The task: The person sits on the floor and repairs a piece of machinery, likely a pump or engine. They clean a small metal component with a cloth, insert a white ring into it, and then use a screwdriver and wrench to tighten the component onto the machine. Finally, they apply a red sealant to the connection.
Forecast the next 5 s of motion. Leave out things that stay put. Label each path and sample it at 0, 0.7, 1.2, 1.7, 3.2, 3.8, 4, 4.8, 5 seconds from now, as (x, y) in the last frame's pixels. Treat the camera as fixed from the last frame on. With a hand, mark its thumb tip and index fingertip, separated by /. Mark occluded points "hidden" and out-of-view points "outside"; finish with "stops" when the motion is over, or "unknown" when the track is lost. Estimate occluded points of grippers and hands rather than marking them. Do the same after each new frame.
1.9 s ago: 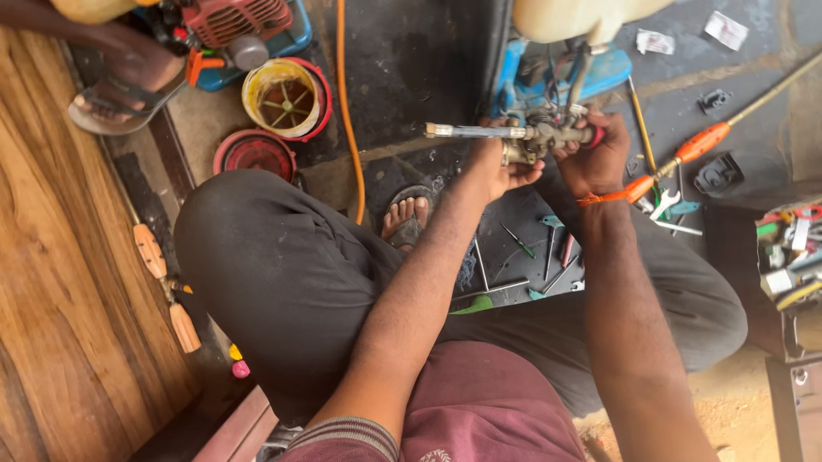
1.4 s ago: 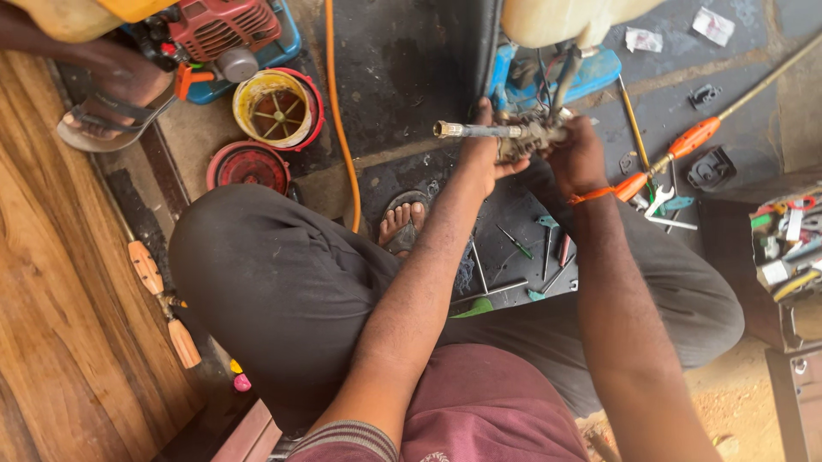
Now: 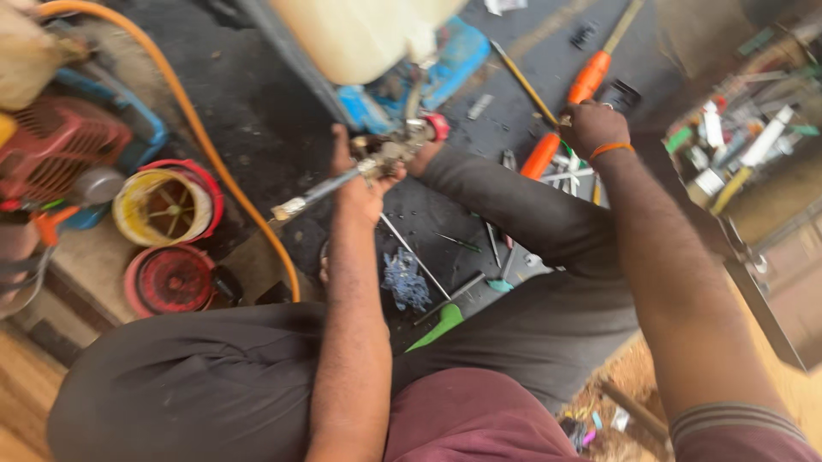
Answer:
long yellow screwdriver with green handle: (539, 104) (539, 104) (530, 103) (608, 51) (470, 117) (476, 117) (465, 127) (452, 119) (431, 124)
left hand: (333, 125)/(376, 131) (332, 123)/(371, 132) (326, 124)/(367, 134) (328, 126)/(368, 132) (316, 129)/(365, 133) (310, 126)/(369, 132) (309, 129)/(367, 134) (303, 128)/(362, 131) (299, 129)/(361, 133)
right hand: (561, 129)/(565, 118) (554, 100)/(557, 85) (535, 107)/(542, 101) (578, 83)/(576, 80) (439, 123)/(446, 120) (441, 124)/(459, 120) (425, 125)/(441, 119) (393, 133)/(404, 119) (402, 155)/(405, 136)

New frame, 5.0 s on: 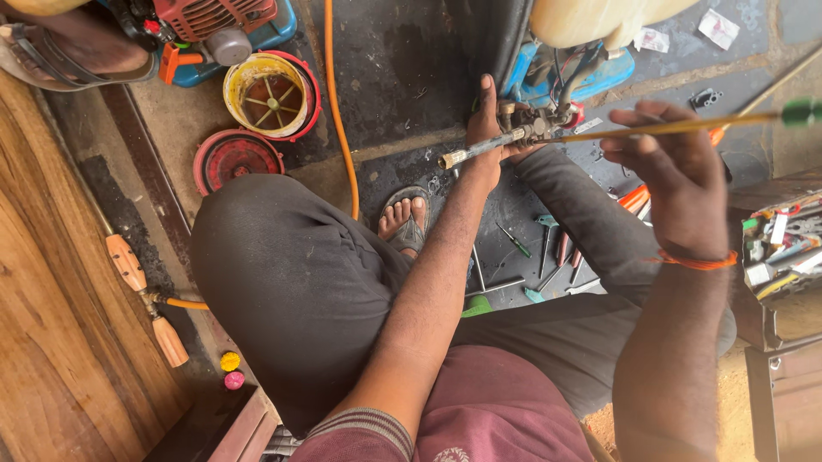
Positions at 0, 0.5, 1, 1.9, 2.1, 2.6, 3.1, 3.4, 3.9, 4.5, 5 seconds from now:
long yellow screwdriver with green handle: (687, 126) (695, 133) (690, 126) (727, 103) (706, 85) (694, 83) (693, 96) (687, 107) (681, 116) (689, 83) (689, 88)
right hand: (651, 141)/(649, 126) (640, 128)/(641, 119) (622, 117)/(627, 118) (692, 92)/(672, 91) (662, 76)/(641, 81) (653, 74)/(636, 80) (641, 90)/(627, 93) (629, 103)/(614, 95) (630, 111)/(614, 108) (635, 90)/(625, 82) (621, 84)/(621, 89)

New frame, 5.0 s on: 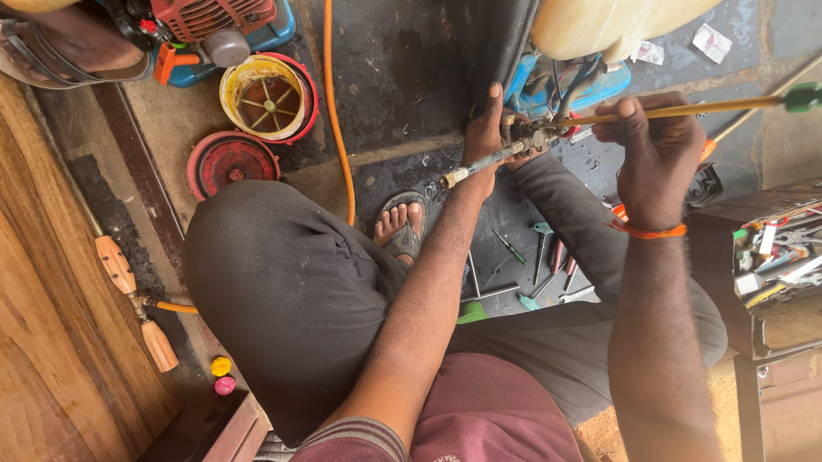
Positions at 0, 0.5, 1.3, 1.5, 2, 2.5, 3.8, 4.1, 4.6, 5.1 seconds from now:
long yellow screwdriver with green handle: (691, 109) (689, 113) (695, 92) (690, 92) (696, 103) (700, 113) (689, 109) (693, 109) (696, 109) (708, 88)
left hand: (497, 88)/(525, 122) (495, 89)/(525, 120) (495, 90)/(522, 122) (495, 90)/(523, 122) (502, 91)/(527, 126) (494, 87)/(525, 121) (496, 90)/(524, 126) (494, 88)/(525, 123) (527, 107)/(531, 124) (531, 127)/(533, 122)
right hand: (624, 102)/(623, 107) (624, 112)/(617, 103) (628, 107)/(628, 86) (623, 106)/(619, 95) (624, 107)/(637, 104) (633, 114)/(639, 97) (608, 104)/(619, 109) (615, 119)/(622, 91) (606, 104)/(607, 110) (647, 99)/(660, 78)

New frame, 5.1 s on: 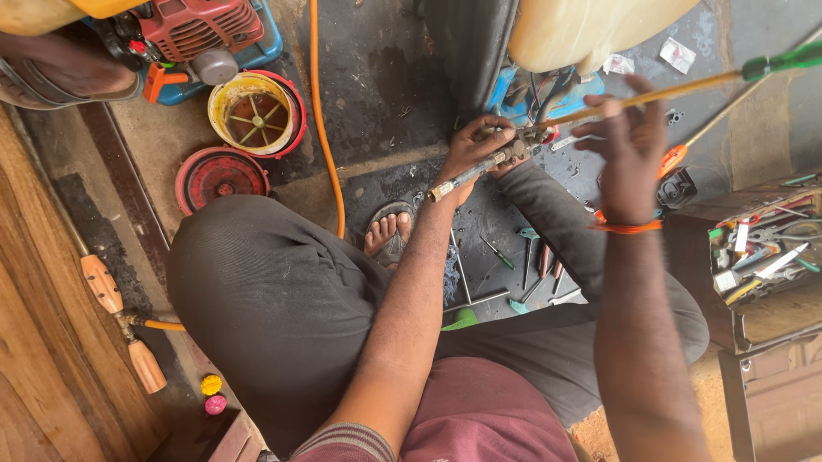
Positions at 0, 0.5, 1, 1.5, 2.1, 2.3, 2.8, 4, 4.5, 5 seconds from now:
long yellow screwdriver with green handle: (668, 92) (661, 91) (661, 101) (658, 109) (660, 113) (662, 121) (665, 125) (621, 230) (638, 204) (647, 186)
metal pump valve assembly with red knob and short hose: (510, 150) (507, 146) (512, 152) (510, 151) (510, 155) (512, 158) (514, 162) (507, 167) (506, 161) (503, 160)
left hand: (510, 134)/(512, 130) (508, 124)/(509, 126) (501, 114)/(510, 136) (489, 104)/(508, 132) (491, 107)/(507, 135) (490, 109)/(508, 136) (500, 127)/(508, 130) (495, 114)/(505, 132) (482, 103)/(507, 144) (479, 101)/(505, 141)
right hand: (613, 104)/(625, 85) (665, 80)/(668, 89) (643, 91)/(645, 91) (635, 103)/(632, 101) (639, 111)/(642, 105) (639, 113)/(630, 110) (625, 126)/(621, 118) (595, 218)/(587, 207) (620, 208)/(598, 175) (626, 207)/(606, 174)

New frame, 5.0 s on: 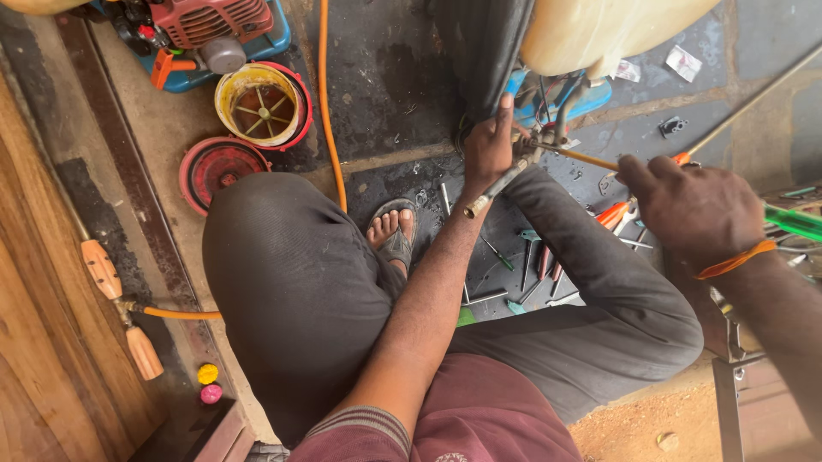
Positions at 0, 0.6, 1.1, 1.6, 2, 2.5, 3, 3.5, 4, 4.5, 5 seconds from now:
long yellow screwdriver with green handle: (674, 184) (670, 177) (672, 167) (673, 162) (676, 160) (674, 165) (675, 187) (643, 215) (655, 248) stops
metal pump valve assembly with red knob and short hose: (527, 154) (526, 154) (529, 152) (528, 151) (528, 149) (528, 152) (521, 156) (538, 148) (530, 151) (508, 143) (511, 152)
left hand: (508, 94)/(528, 136) (507, 96)/(525, 136) (507, 97)/(526, 134) (505, 94)/(525, 133) (503, 95)/(525, 134) (502, 94)/(523, 135) (497, 101)/(519, 139) (503, 87)/(533, 128) (505, 89)/(528, 120) (486, 96)/(515, 119) (481, 106)/(520, 137)
right hand: (652, 203)/(634, 170) (625, 177)/(628, 170) (615, 166)/(620, 157) (604, 161)/(614, 156) (597, 159)/(609, 151) (587, 162)/(599, 151) (595, 171)/(594, 166) (635, 190)/(640, 181) (591, 249)/(623, 220) (690, 408)/(698, 403) (601, 347)/(613, 337)

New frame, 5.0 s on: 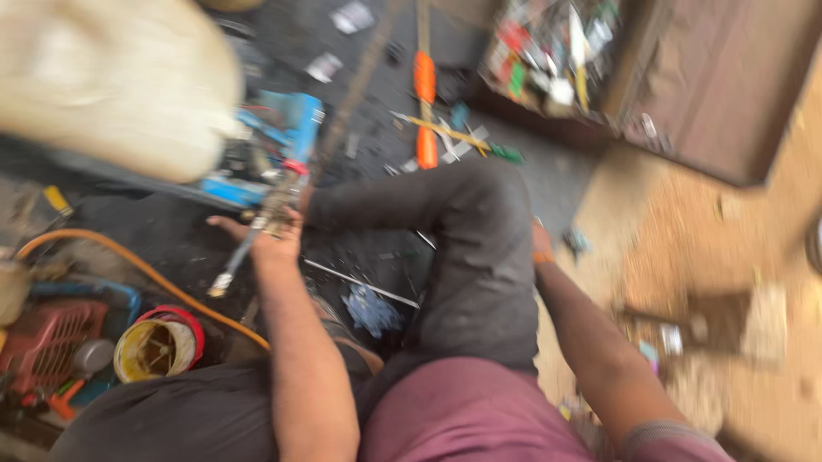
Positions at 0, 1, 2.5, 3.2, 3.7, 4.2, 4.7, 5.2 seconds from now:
metal pump valve assembly with red knob and short hose: (271, 212) (266, 212) (254, 214) (264, 208) (294, 206) (315, 202) (278, 205) (256, 215)
steel T-handle socket wrench: hidden (574, 67) (264, 106) (267, 118) (258, 124) (248, 128) (220, 125) (250, 95)
left hand: (207, 222)/(267, 197) (197, 224)/(248, 207) (188, 219)/(246, 204) (199, 209)/(254, 200) (236, 200)/(262, 193) (254, 192)/(273, 191) (223, 194)/(250, 190) (204, 204)/(252, 207)
right hand: (507, 224)/(510, 206) (579, 160)/(549, 179) (268, 14)/(277, 72) (211, 83)/(263, 99) (197, 65)/(244, 60) (182, 78)/(213, 55) (178, 76)/(170, 30) (242, 12)/(218, 13)

